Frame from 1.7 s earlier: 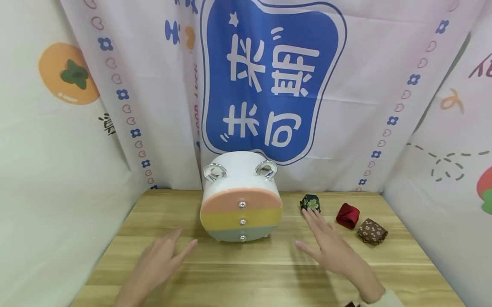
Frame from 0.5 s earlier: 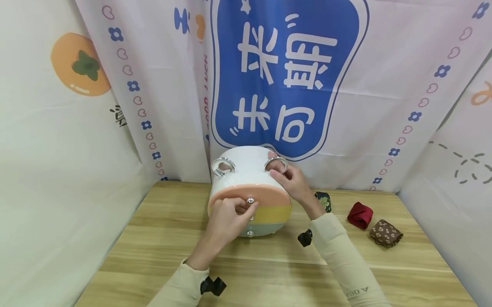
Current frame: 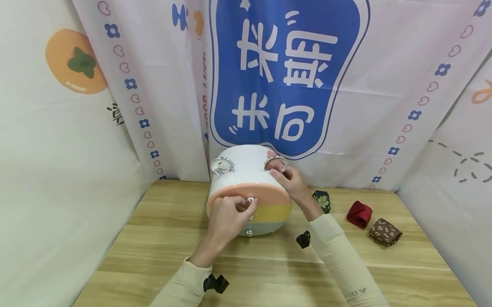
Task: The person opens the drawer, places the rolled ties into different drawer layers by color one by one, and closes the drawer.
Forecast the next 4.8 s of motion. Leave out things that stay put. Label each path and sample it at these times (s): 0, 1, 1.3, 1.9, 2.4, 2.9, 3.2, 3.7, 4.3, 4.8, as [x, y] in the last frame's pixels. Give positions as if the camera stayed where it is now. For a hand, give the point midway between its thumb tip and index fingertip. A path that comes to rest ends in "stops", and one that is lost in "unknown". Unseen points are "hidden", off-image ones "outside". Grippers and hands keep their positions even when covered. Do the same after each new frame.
peach-pink drawer: [250, 196] [250, 201] [250, 202] [250, 207] [250, 210] [250, 213] [251, 215] stops
left hand: [247, 206] [247, 215] [247, 219] [247, 226] [249, 230] [249, 236] [249, 240] [251, 243] stops
right hand: [263, 171] [263, 170] [263, 171] [264, 172] [265, 173] [265, 172] [265, 172] [265, 172] [268, 170] [305, 177]

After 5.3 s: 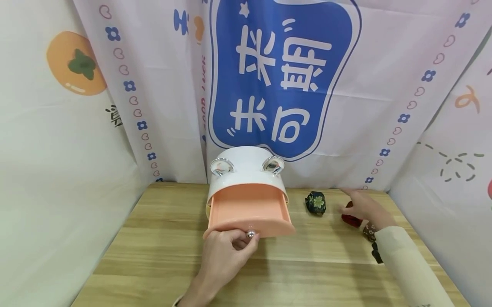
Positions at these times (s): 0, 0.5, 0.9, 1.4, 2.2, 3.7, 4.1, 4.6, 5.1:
dark red rolled tie: [351, 216] [351, 213] [351, 213] [349, 212] [346, 204] [303, 209] [278, 208] [265, 209] [255, 210]
right hand: [329, 197] [348, 211] [348, 215] [345, 212] [337, 201] [292, 199] [272, 199] [260, 203] [251, 207]

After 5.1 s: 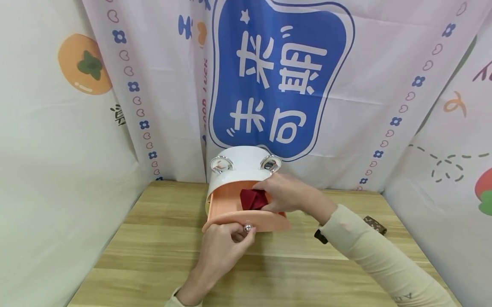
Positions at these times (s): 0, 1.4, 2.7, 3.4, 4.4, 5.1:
peach-pink drawer: [246, 212] hidden [248, 207] [247, 199] [247, 193] [247, 192]
right hand: [250, 203] [270, 179] [266, 170] stops

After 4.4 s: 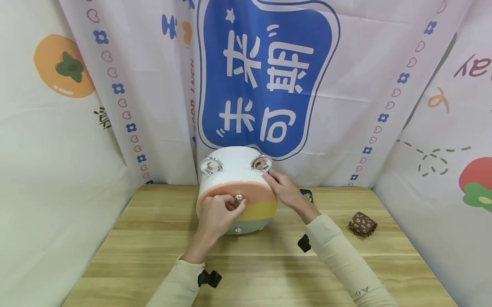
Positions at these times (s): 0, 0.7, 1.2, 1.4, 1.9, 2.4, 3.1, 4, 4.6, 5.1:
yellow drawer: [246, 211] [246, 211] [239, 208] [239, 209] [237, 215] [237, 219] [238, 223] stops
left hand: [234, 206] [235, 223] [235, 221] [235, 222] [234, 228] [234, 235] [235, 245] [237, 252] stops
right hand: [255, 171] [256, 171] [256, 170] [256, 170] [256, 171] [256, 171] [256, 173] [256, 172] [285, 183] [323, 199]

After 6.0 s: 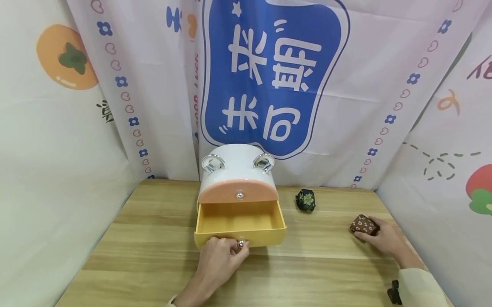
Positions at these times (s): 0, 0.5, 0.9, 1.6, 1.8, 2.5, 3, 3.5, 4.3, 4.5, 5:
brown floral rolled tie: [364, 227] [363, 226] [362, 227] [353, 223] [348, 222] [329, 217] [313, 212] [292, 213] [262, 219] [257, 219] [250, 220]
right hand: [356, 224] [355, 224] [354, 225] [343, 220] [337, 218] [317, 211] [301, 207] [280, 207] [252, 213] [249, 214] [242, 218]

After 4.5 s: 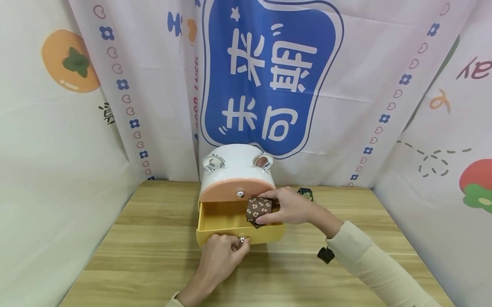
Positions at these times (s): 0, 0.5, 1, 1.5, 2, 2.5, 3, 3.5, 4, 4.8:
yellow drawer: [240, 222] [239, 223] [240, 226] [240, 226] [240, 226] [241, 226] [241, 225] [240, 221] [240, 215] [238, 208]
brown floral rolled tie: [260, 211] [253, 212] [247, 215] [243, 217] [251, 215] [251, 215] [251, 215] [251, 215] [251, 215] hidden
left hand: [237, 248] [238, 249] [237, 249] [237, 248] [237, 248] [236, 248] [236, 248] [236, 242] [234, 231] [234, 219]
right hand: [250, 211] [243, 216] [239, 220] [236, 219] [249, 210] [265, 193] [259, 174] stops

